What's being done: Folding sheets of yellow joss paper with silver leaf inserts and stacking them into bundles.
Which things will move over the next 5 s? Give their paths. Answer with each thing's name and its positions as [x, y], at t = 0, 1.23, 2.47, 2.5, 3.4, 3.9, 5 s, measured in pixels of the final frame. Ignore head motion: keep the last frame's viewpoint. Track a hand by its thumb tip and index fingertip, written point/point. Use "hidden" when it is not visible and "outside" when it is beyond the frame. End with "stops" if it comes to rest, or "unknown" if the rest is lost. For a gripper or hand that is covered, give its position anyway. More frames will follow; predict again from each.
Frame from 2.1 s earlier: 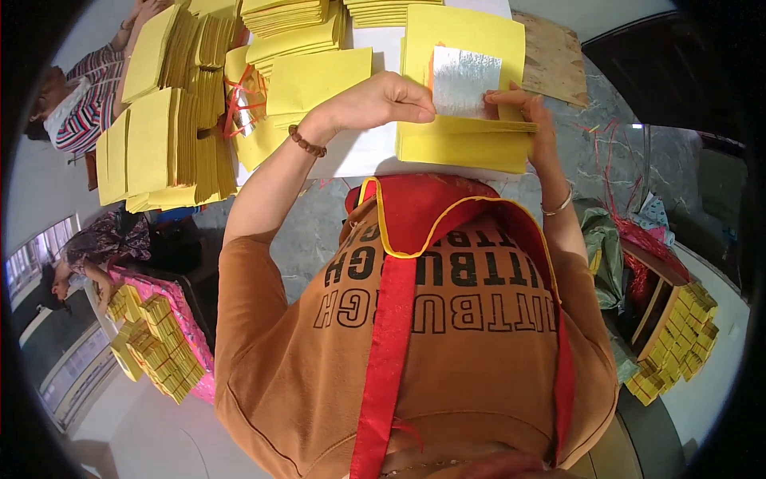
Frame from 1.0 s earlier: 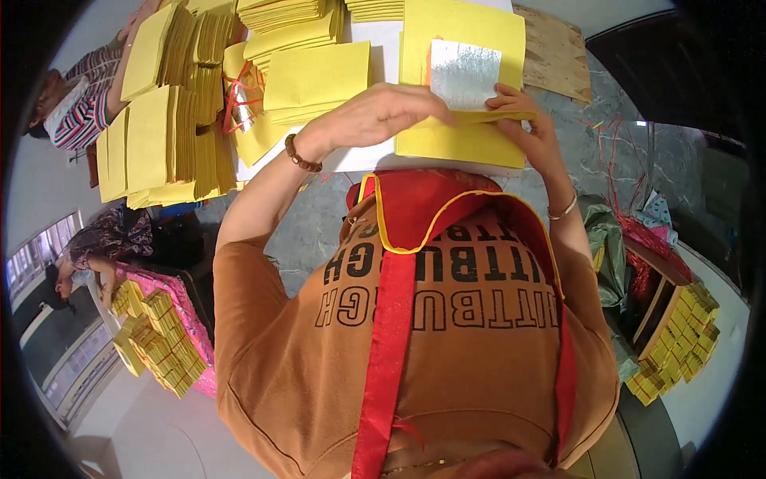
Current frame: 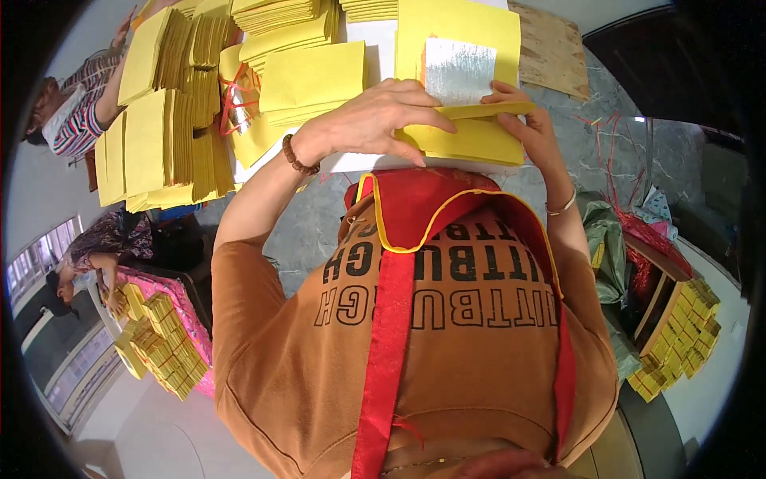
yellow joss paper with silver leaf: [460, 75] [458, 113] [455, 92] [455, 91] [456, 94] [455, 89] [322, 85]
left hand: [421, 169]/[450, 127] [396, 137]/[429, 128] [411, 100]/[404, 71] [410, 100]/[407, 76] [444, 168]/[464, 117] [446, 130]/[467, 96] [326, 117]/[328, 90]
right hand: [497, 117]/[488, 99] [517, 153]/[509, 137] [499, 115]/[499, 98] [499, 115]/[499, 98] [471, 166]/[477, 132] [497, 156]/[495, 123] [496, 144]/[494, 121]

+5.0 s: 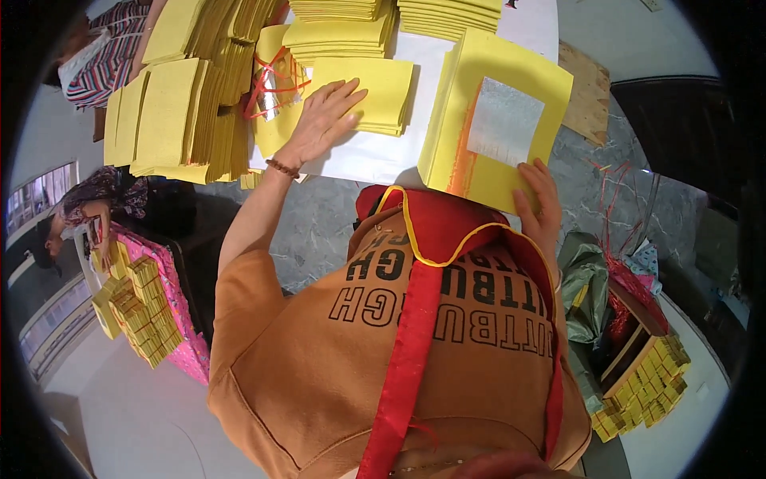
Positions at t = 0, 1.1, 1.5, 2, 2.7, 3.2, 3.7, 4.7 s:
left hand: [357, 123]/[366, 96] [442, 188]/[459, 163] [455, 166]/[458, 160] [451, 154]/[451, 155] [448, 133]/[470, 126] [457, 122]/[451, 116] [456, 100]/[449, 87] [473, 156]/[500, 133]
right hand: [518, 191]/[522, 169] [512, 193]/[516, 169] [539, 193]/[527, 166] [565, 186]/[536, 157] [535, 168]/[538, 150] [522, 167]/[522, 155] [521, 145]/[535, 122] [528, 156]/[544, 134]

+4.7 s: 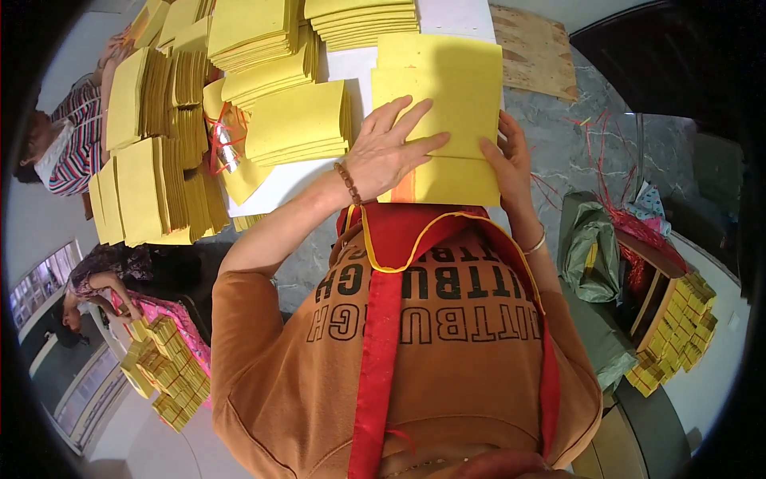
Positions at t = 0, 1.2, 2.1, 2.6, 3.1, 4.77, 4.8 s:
yellow joss paper with silver leaf: [436, 114] [306, 114] hidden hidden hidden hidden hidden
stack of folded yellow joss paper: [297, 127] [310, 128] [308, 122] [282, 157] [311, 178] [290, 156] [294, 156]
left hand: [423, 157]/[444, 126] [303, 158]/[301, 128] [287, 129]/[286, 120] [257, 172]/[257, 137] [297, 182]/[282, 142] [310, 193]/[282, 150] [312, 195]/[290, 152]
right hand: [482, 140]/[496, 112] [320, 115]/[350, 79] [330, 119]/[362, 80] [323, 163]/[374, 115] [331, 208]/[349, 146] [327, 109]/[311, 91] [324, 111]/[306, 94]

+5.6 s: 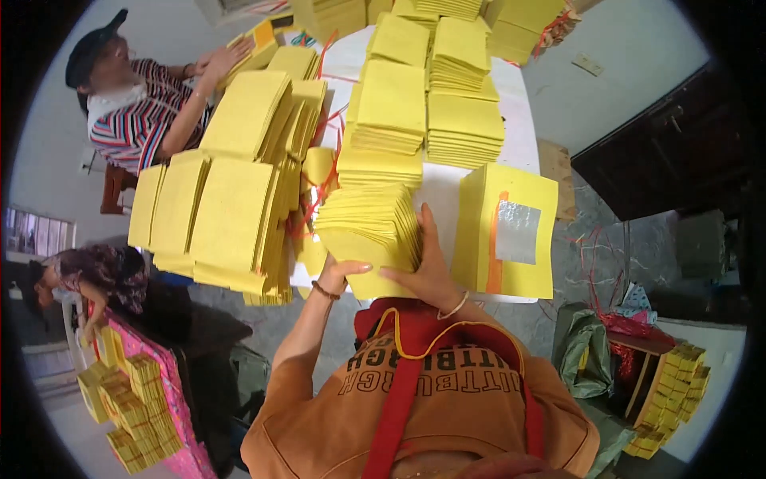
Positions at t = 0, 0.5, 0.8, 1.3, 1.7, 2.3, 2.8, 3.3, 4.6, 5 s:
stack of folded yellow joss paper: [369, 236] [433, 190] [466, 169] [502, 127] [502, 114] [482, 96] [487, 90] [483, 103] [463, 102] [461, 111]
left hand: [365, 268]/[369, 236] [420, 220]/[426, 183] [442, 183]/[455, 165] [503, 135]/[498, 129] [502, 122]/[497, 118] [480, 94]/[484, 103] [496, 94]/[494, 99] [468, 99]/[475, 103] [482, 98]/[474, 75] unknown
right hand: [381, 283]/[422, 207] [465, 231]/[493, 157] [535, 196]/[525, 156] [527, 157]/[536, 142] [529, 135]/[539, 128] [507, 96]/[500, 92] [510, 94]/[497, 92] [513, 115]/[503, 114] [480, 105]/[475, 107] [485, 112]/[483, 108]

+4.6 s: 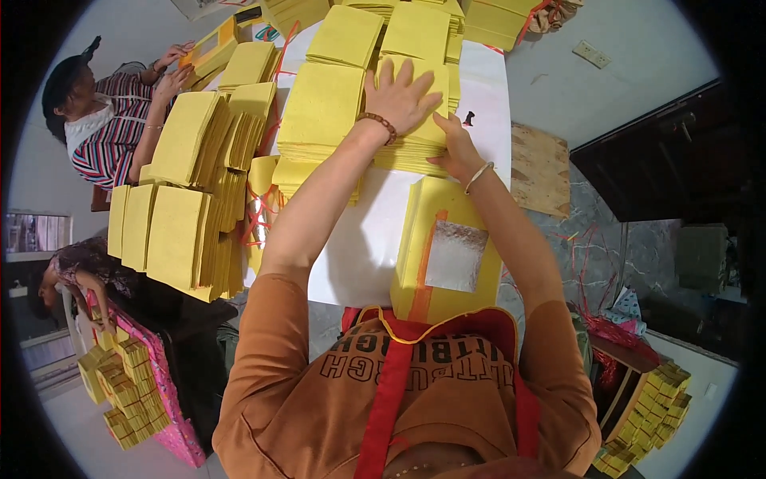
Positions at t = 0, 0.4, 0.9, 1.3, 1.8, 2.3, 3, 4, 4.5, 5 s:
stack of folded yellow joss paper: [412, 108] [408, 119] [413, 105] [412, 126] [412, 126] [412, 126] [412, 126] hidden hidden hidden
thick stack of unfolded silver-leaf joss paper: [449, 253] [449, 253] [449, 253] [449, 253] [454, 251] [461, 251] [476, 259] [480, 273] stops
yellow joss paper with silver leaf: [456, 255] [456, 255] [456, 255] [456, 255] [458, 250] [463, 247] [478, 254] [475, 255] [479, 263] [479, 263]
right hand: [432, 111]/[433, 110] [434, 120]/[442, 112] [432, 113]/[434, 103] [493, 113]/[486, 109] [509, 239]/[492, 225] [506, 251]/[495, 236] [515, 256]/[507, 237] [530, 257]/[517, 236] [501, 292]/[493, 284] [532, 281]/[499, 273]

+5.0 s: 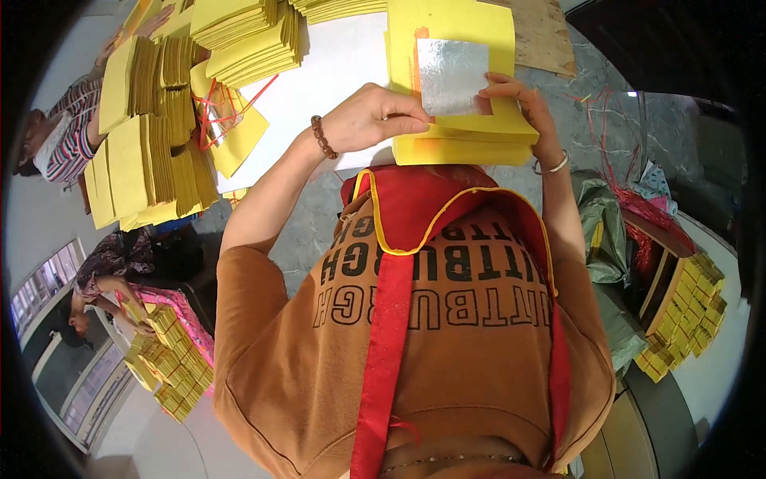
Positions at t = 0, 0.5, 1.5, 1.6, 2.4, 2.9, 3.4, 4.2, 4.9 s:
yellow joss paper with silver leaf: [454, 79] [454, 79] [453, 75] [455, 78] [450, 92] [453, 88] [449, 90] [450, 85] [315, 113]
left hand: [422, 129]/[425, 127] [418, 118]/[422, 121] [407, 116]/[426, 88] [397, 104]/[425, 90] [406, 106]/[401, 84] [403, 98]/[382, 56] [444, 162]/[459, 108] [448, 117]/[456, 83] [324, 139]/[317, 114]
right hand: [528, 89]/[486, 91] [534, 86]/[489, 88] [497, 103]/[488, 83] [495, 121]/[486, 93] [490, 110]/[492, 85] [490, 108]/[497, 80] [483, 120]/[501, 86] [478, 165]/[473, 121] [478, 159]/[477, 115]

